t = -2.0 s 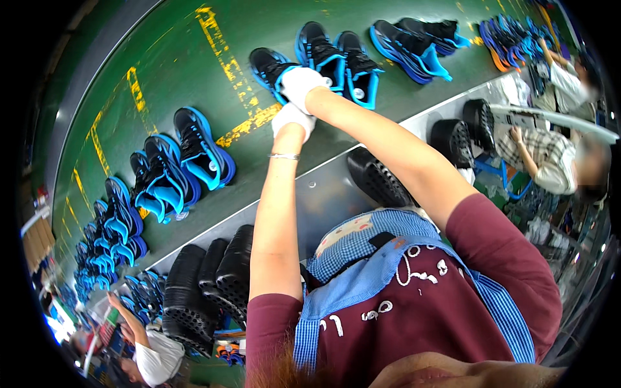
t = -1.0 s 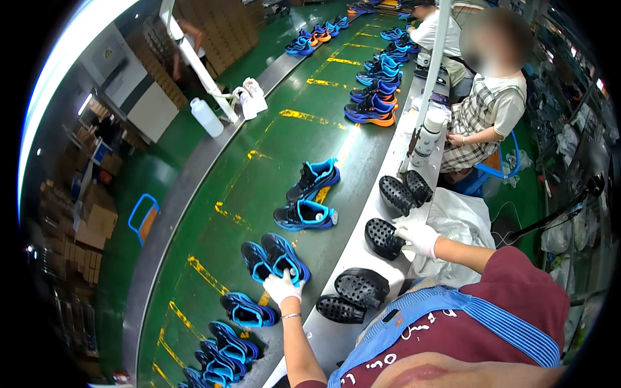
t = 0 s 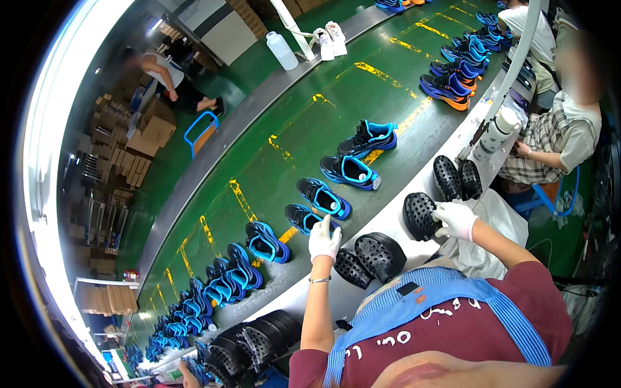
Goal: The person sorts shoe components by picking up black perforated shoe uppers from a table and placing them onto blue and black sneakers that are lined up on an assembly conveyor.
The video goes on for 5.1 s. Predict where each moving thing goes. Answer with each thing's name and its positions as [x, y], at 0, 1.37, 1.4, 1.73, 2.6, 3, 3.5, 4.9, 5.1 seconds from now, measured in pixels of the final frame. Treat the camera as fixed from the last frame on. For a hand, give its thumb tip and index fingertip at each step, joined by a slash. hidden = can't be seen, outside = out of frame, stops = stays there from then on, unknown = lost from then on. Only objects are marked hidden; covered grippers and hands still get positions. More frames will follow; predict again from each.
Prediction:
black and blue sneaker: [306, 220] [302, 221] [299, 222] [288, 228] [283, 231] [282, 231] [290, 229] [279, 240] [279, 240]
black perforated shoe insert: [421, 215] [321, 230] [318, 231] [316, 234] [301, 234] hidden hidden hidden hidden
left hand: [338, 229]/[328, 217] [306, 222]/[316, 216] [304, 224]/[314, 219] [310, 247]/[303, 240] [291, 235]/[283, 229] [301, 247]/[295, 242] [322, 245]/[321, 243] [311, 258]/[299, 249] [312, 260]/[301, 251]
right hand: [438, 234]/[439, 220] [336, 243]/[344, 234] [335, 242]/[343, 233] [324, 243]/[335, 236] [300, 238]/[308, 235] [302, 238]/[306, 234] [300, 239]/[306, 238] [456, 188]/[460, 174] [460, 187]/[465, 173]

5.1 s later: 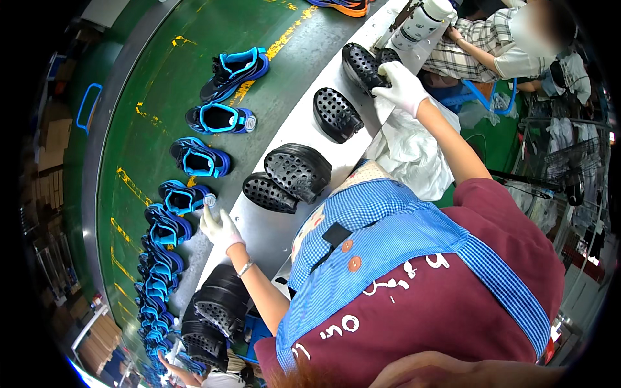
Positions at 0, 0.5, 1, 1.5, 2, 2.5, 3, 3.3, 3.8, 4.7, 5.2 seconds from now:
black and blue sneaker: [201, 157] [201, 157] [201, 157] [201, 157] [194, 159] [202, 155] [193, 159] [191, 177] stops
black perforated shoe insert: [363, 66] [367, 55] [251, 152] [221, 176] [199, 165] hidden hidden hidden hidden hidden hidden
black perforated shoe insert: [338, 113] [338, 113] [338, 113] [338, 113] [338, 113] [338, 113] [338, 113] [338, 113] [354, 96] [284, 151] [257, 135]
left hand: [220, 211]/[205, 204] [224, 197]/[209, 190] [251, 162]/[253, 141] [220, 177]/[232, 169] [229, 177]/[213, 170] [233, 166]/[233, 164] [228, 171]/[225, 170] [213, 189]/[202, 181] [239, 174]/[225, 164] [251, 140]/[266, 127] [241, 142]/[244, 135]
right hand: [377, 89]/[383, 73] [383, 68]/[389, 53] [286, 158]/[274, 136] [234, 178]/[248, 163] [201, 168]/[212, 159] [206, 166]/[214, 163] [202, 172]/[207, 166] [266, 121]/[267, 107] [375, 114]/[370, 92] [316, 154]/[303, 136] [269, 139]/[279, 124]

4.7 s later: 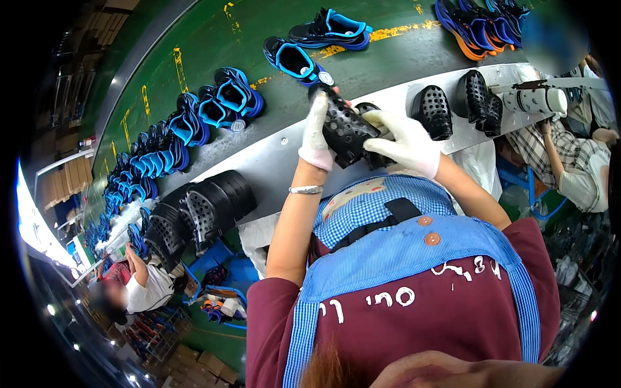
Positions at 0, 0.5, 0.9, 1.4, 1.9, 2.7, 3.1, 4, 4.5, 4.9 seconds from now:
black and blue sneaker: [294, 61] [294, 61] [287, 59] [286, 59] [288, 61] [286, 72] [280, 75] stops
black perforated shoe insert: [342, 123] [325, 92] [299, 61] hidden hidden hidden hidden hidden hidden hidden
black perforated shoe insert: [474, 95] [474, 95] [474, 95] [474, 95] [474, 95] [474, 95] [483, 96] [455, 83] [361, 87] [361, 76]
left hand: [319, 96]/[339, 92] [306, 89]/[312, 84] [318, 102]/[305, 78] [318, 95]/[310, 78] [319, 83]/[320, 80] [306, 91]/[300, 85] [295, 104]/[285, 86] [354, 93]/[346, 78] [363, 84]/[367, 80] [356, 66]/[362, 65]
right hand: [369, 147]/[368, 122] [334, 104]/[350, 96] [310, 65]/[314, 63] [298, 70]/[305, 67] [296, 71]/[299, 70] [357, 51]/[363, 48] [484, 119]/[492, 109] [471, 112]/[481, 97] [391, 106]/[397, 93] [389, 85]/[398, 83]

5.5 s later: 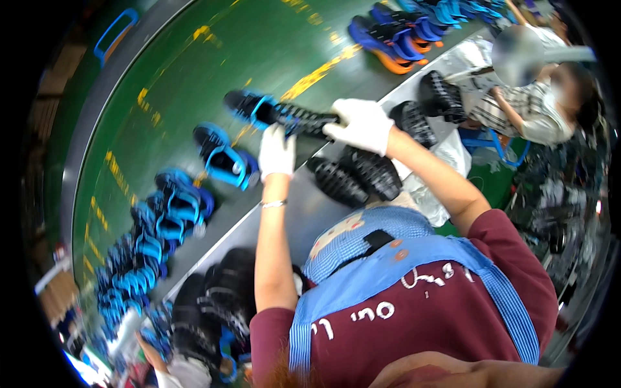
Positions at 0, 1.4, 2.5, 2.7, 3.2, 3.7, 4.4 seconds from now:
black and blue sneaker: [254, 109] [250, 118] [256, 125] [256, 124] [252, 125] stops
pair of orange-heeled blue sneakers: [393, 39] [393, 39] [360, 55] [331, 60] [296, 86] stops
black perforated shoe insert: [414, 123] [414, 123] [414, 123] [414, 123] [414, 123] [416, 116] [429, 99]
left hand: [292, 137]/[282, 127] [290, 133]/[287, 134] [288, 139]/[282, 140] [288, 138]/[284, 139] [286, 132]/[279, 136] [287, 159]/[269, 144] [330, 156]/[310, 149]
right hand: [327, 128]/[342, 117] [263, 129]/[266, 126] [362, 47]/[368, 46] [331, 50]/[333, 53] [344, 102]/[342, 96] [438, 134]/[438, 113] [449, 120]/[445, 100]

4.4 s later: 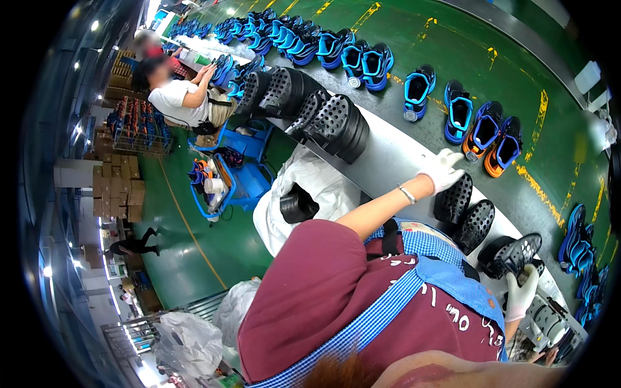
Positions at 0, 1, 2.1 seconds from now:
black perforated shoe insert: [518, 254] [486, 173] hidden
left hand: [460, 175]/[459, 159] [492, 149]/[492, 156] [483, 171]/[480, 163]
right hand: [510, 276]/[524, 265] [482, 188]/[487, 197] [480, 140]/[486, 146]

